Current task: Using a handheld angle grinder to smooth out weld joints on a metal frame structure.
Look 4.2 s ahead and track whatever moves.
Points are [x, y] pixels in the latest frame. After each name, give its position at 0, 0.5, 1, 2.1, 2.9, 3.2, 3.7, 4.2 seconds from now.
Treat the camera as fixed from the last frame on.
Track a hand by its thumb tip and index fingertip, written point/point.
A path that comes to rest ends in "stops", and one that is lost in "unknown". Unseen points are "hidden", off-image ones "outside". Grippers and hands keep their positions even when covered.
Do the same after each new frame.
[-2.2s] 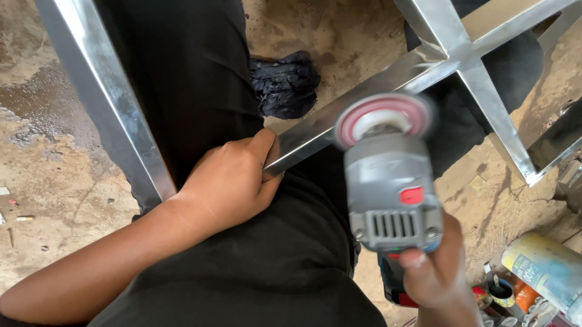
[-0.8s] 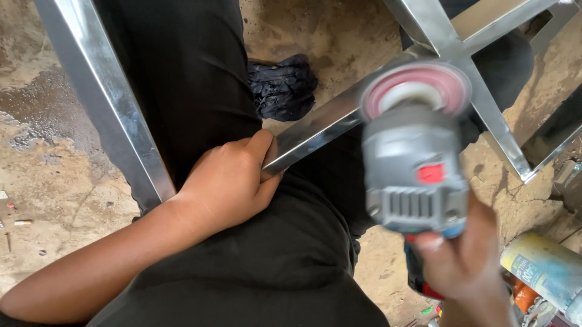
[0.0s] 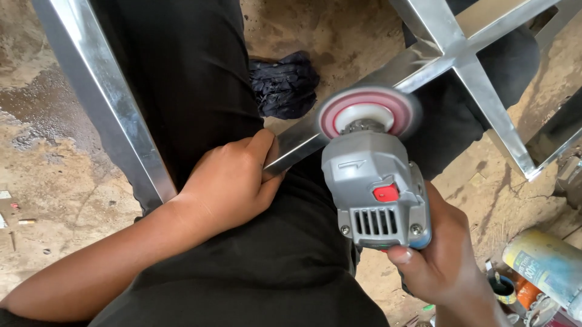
gray and blue cordless angle grinder: [373, 186] [421, 162] [435, 152] [372, 173] [449, 138] [451, 134] [456, 132] [455, 137]
left hand: [272, 175]/[263, 163] [273, 172]/[263, 163] [275, 172]/[261, 162] [290, 172]/[259, 166] stops
right hand: [396, 247]/[388, 192] [431, 232]/[423, 216] [444, 218]/[439, 178] [400, 231]/[389, 183] [472, 198]/[452, 167] [476, 196]/[451, 160] [480, 194]/[458, 164] [476, 197]/[455, 165]

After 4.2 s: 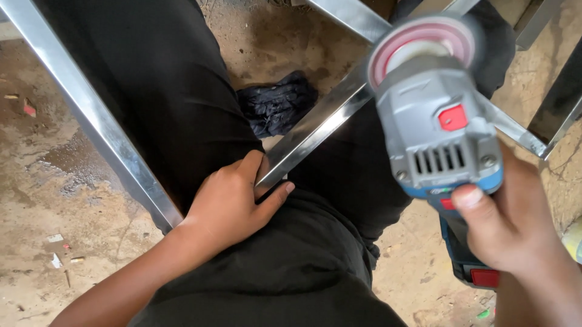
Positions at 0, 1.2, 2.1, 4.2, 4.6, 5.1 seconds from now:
gray and blue cordless angle grinder: [436, 129] [501, 117] [474, 96] [543, 105] [465, 126] [462, 116]
right hand: [462, 185]/[446, 156] [514, 182]/[466, 171] [497, 159]/[467, 144] [543, 164]/[486, 170] [489, 188]/[465, 183] [486, 178]/[465, 163]

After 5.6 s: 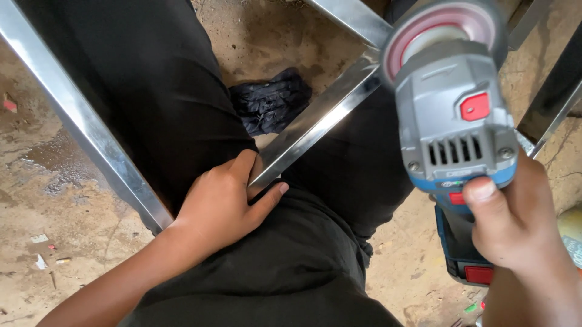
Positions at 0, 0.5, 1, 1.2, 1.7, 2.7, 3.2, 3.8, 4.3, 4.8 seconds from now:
gray and blue cordless angle grinder: [453, 118] [451, 115] [459, 108] [427, 132] [449, 110] [440, 116] [403, 145] [368, 165] [345, 182] [411, 139]
right hand: [475, 181]/[452, 161] [472, 180]/[453, 162] [478, 173]/[454, 154] [455, 190]/[437, 154] [473, 174]/[451, 141] [462, 179]/[444, 140] [432, 204]/[417, 156] [401, 221]/[393, 175] [379, 235]/[373, 184] [432, 201]/[418, 165]

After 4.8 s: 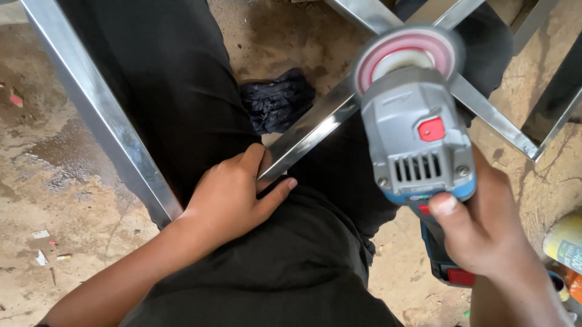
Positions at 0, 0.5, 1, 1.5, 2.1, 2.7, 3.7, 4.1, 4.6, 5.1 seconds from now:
gray and blue cordless angle grinder: [416, 136] [374, 163] [347, 185] [435, 131] [390, 159] [440, 127] [394, 163] [381, 169] [355, 186] [358, 182]
right hand: [436, 196]/[421, 162] [405, 218]/[392, 179] [383, 236]/[374, 190] [451, 190]/[435, 157] [418, 212]/[401, 182] [461, 185]/[441, 164] [419, 221]/[401, 181] [408, 224]/[393, 184] [386, 237]/[378, 192] [390, 235]/[381, 191]

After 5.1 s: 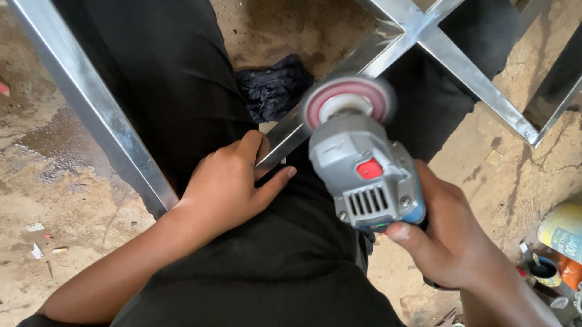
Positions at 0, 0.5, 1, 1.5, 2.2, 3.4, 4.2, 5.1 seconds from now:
gray and blue cordless angle grinder: [359, 169] [374, 161] [389, 150] [373, 161] [366, 160] [446, 113] [502, 105] [455, 107]
right hand: [393, 222]/[382, 178] [403, 216]/[391, 170] [417, 206]/[399, 161] [407, 213]/[388, 176] [401, 213]/[385, 170] [466, 174]/[447, 134] [501, 158]/[486, 123] [485, 165]/[450, 165]

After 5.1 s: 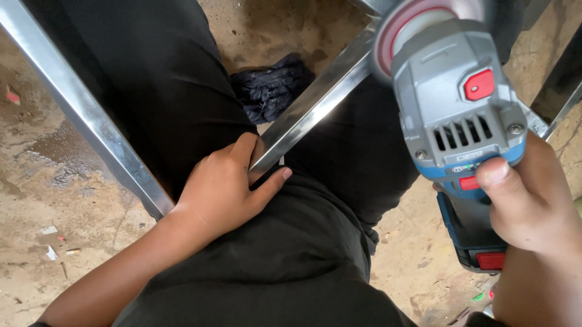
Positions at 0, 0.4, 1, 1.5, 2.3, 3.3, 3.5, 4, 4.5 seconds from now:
gray and blue cordless angle grinder: [456, 102] [479, 85] [474, 86] [457, 100] [454, 103] [363, 159] [361, 159] [394, 138] [405, 127]
right hand: [488, 162]/[453, 162] [508, 149]/[456, 158] [500, 151]/[454, 152] [489, 159]/[455, 138] [483, 164]/[451, 134] [401, 211]/[388, 171] [400, 212]/[388, 171] [426, 197]/[402, 153] [440, 188]/[417, 152]

